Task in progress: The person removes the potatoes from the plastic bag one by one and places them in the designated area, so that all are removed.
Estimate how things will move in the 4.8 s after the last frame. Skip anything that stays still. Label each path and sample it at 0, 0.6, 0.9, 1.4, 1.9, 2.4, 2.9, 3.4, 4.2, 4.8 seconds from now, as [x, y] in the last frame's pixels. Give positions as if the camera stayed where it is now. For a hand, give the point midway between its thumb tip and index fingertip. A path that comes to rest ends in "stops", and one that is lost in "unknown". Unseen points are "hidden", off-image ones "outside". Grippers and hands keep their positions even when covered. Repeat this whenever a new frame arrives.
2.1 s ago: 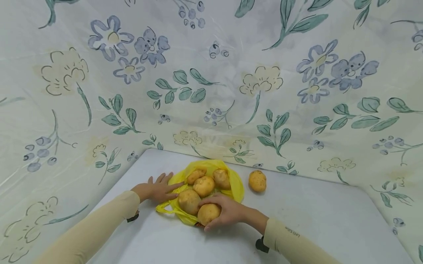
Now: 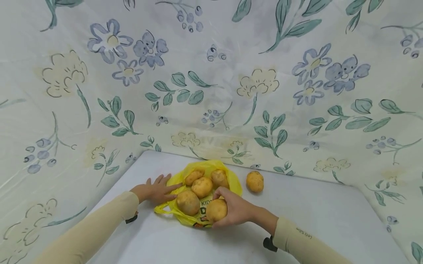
yellow-brown potato: [216, 210] [218, 204] [220, 201] [228, 196] [241, 186] [255, 178] [267, 172] [277, 170] [277, 174] [277, 177]
right hand: [202, 211] [200, 204] [202, 202] [210, 196] [222, 186] [235, 178] [249, 171] [260, 168] [260, 172] [259, 176]

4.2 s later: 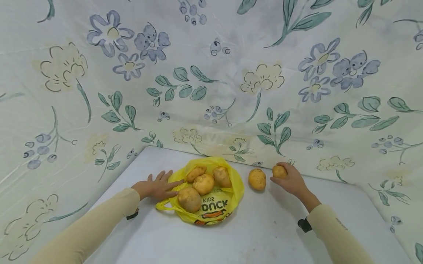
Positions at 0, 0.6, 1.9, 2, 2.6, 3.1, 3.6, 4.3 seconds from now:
yellow-brown potato: [280, 172] [279, 176] [275, 179] stops
right hand: [262, 170] [261, 173] [260, 180] stops

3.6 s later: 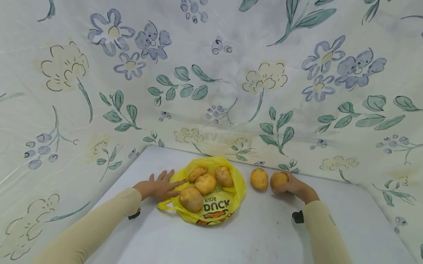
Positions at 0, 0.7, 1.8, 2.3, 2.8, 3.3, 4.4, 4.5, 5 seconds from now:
right hand: [266, 181] [265, 181] [265, 182] [268, 177] [272, 162] [254, 162] [218, 172] [217, 172] [205, 177]

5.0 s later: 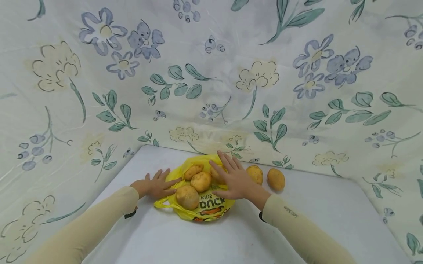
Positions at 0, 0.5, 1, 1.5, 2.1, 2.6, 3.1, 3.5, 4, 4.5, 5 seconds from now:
right hand: [201, 175] [194, 180] [193, 182] [197, 182] [202, 179] [203, 178] [203, 175] stops

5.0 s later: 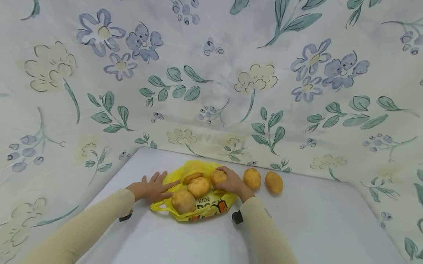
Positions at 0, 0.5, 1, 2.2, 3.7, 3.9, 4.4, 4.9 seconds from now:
yellow potato with brown patches: [219, 177] [218, 178] [217, 178] [215, 179] [223, 174] [229, 170] [243, 166] [255, 169]
right hand: [204, 177] [203, 178] [203, 179] [202, 178] [208, 172] [214, 169] [227, 165] [240, 167]

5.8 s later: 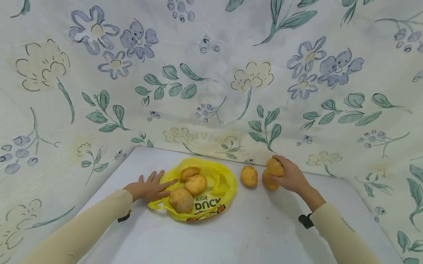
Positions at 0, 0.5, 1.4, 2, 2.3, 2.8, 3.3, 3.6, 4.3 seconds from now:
yellow potato with brown patches: [275, 167] [285, 168] [293, 171] [293, 174] [292, 179] stops
right hand: [259, 166] [270, 166] [278, 169] [279, 174] stops

